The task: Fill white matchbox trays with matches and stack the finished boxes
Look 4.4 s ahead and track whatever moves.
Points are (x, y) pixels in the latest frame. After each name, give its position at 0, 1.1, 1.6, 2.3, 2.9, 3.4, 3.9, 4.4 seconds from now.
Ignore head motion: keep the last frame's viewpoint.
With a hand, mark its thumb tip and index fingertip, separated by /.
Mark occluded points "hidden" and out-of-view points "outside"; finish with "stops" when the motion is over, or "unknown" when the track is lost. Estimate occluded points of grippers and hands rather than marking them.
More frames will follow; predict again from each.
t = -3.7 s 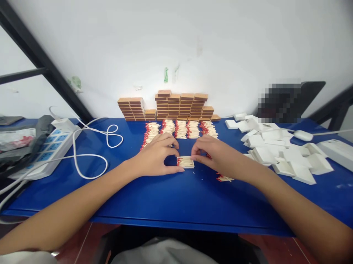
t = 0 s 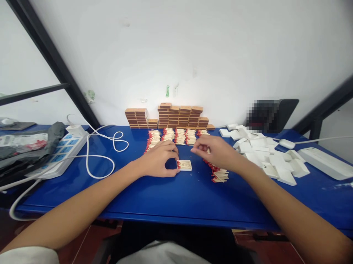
white tray filled with matches: (184, 165) (175, 148) (172, 139) (175, 143) (173, 144) (174, 143) hidden hidden
brown matchbox sleeve: (211, 126) (210, 126) (185, 136) (185, 135) (183, 138) (183, 136) (176, 143) (177, 141)
left hand: (180, 171)/(178, 164) (173, 153)/(170, 148) (170, 145)/(165, 141) (172, 149)/(169, 141) (171, 149)/(170, 139) (175, 155)/(173, 139) (179, 161)/(174, 135) (176, 151)/(174, 136)
right hand: (194, 148)/(197, 151) (207, 122)/(214, 126) (187, 131)/(193, 143) (188, 132)/(191, 143) (187, 135)/(187, 137) (185, 137)/(184, 132) (180, 147)/(175, 139) (182, 145)/(178, 135)

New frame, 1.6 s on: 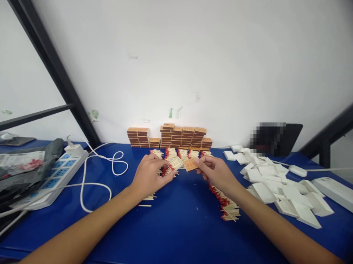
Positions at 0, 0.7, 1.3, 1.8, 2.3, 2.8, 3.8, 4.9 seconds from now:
white tray filled with matches: (176, 164) (179, 170) (178, 171) (179, 172) hidden hidden hidden hidden
brown matchbox sleeve: (191, 164) (192, 164) (189, 167) (189, 165) (182, 176) (183, 172) (155, 138) (156, 139)
left hand: (174, 171)/(169, 166) (176, 176)/(174, 167) (176, 177)/(175, 166) (180, 186)/(178, 167) (184, 193)/(180, 164) (181, 180)/(180, 164) (154, 139)/(154, 139) (165, 164)/(168, 160)
right hand: (193, 159)/(198, 170) (194, 160)/(196, 169) (193, 162)/(192, 162) (191, 165)/(188, 156) (186, 179)/(179, 164) (188, 176)/(183, 160) (224, 146)/(224, 150) (222, 154)/(228, 152)

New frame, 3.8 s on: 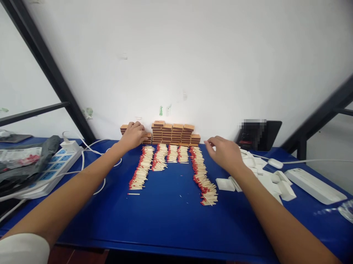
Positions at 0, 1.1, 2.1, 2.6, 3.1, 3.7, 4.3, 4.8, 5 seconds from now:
white matchbox tray: hidden (216, 150) (174, 176) (173, 183) (173, 183) (173, 183) (173, 179) (173, 181) (174, 182)
first pinch of red-tipped matches: hidden hidden hidden (179, 161) (179, 162) (179, 163) (167, 177) (166, 181) (166, 181)
left hand: (146, 136)/(146, 136) (154, 158)/(156, 154) (169, 181)/(171, 170) (170, 188)/(169, 177) stops
right hand: (208, 142)/(209, 145) (210, 149)/(215, 147) (173, 166)/(178, 180) (187, 163)/(187, 164) (184, 163)/(185, 164) (185, 163)/(188, 167) (176, 177)/(178, 180) (175, 179)/(177, 182) (181, 169)/(182, 171)

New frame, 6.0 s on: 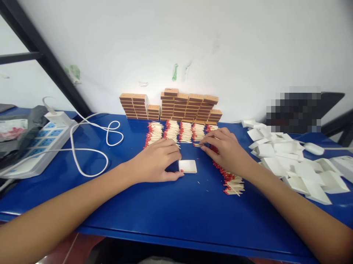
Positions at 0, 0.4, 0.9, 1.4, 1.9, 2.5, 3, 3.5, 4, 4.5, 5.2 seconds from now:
second pinch of red-tipped matches: (199, 145) (199, 148) (201, 150) (199, 153) (198, 154) (199, 154) (199, 156) (187, 164) (188, 168) (188, 168) hidden
third pinch of red-tipped matches: hidden hidden hidden hidden hidden hidden hidden hidden hidden (200, 146) (187, 162)
right hand: (203, 146)/(200, 146) (202, 148)/(203, 150) (202, 148)/(205, 151) (201, 150)/(201, 149) (200, 151)/(203, 154) (198, 154)/(203, 154) (200, 153)/(204, 158) (193, 162)/(193, 166) (204, 144)/(202, 143) (203, 144)/(204, 146) (192, 159)/(192, 164)

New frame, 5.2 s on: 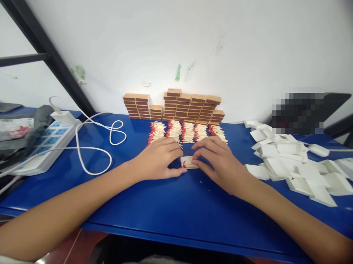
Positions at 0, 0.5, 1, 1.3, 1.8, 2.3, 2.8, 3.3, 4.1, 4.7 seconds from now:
fourth pinch of red-tipped matches: hidden hidden (201, 148) (202, 147) (202, 146) (201, 146) (201, 147) (201, 148) (202, 149) (190, 164)
right hand: (194, 159)/(195, 163) (204, 147)/(201, 144) (204, 147)/(204, 146) (204, 146)/(202, 143) (205, 147)/(203, 145) (205, 147)/(202, 148) (205, 147)/(206, 149) (205, 147)/(206, 146) (205, 147)/(207, 150) (196, 157)/(195, 159)

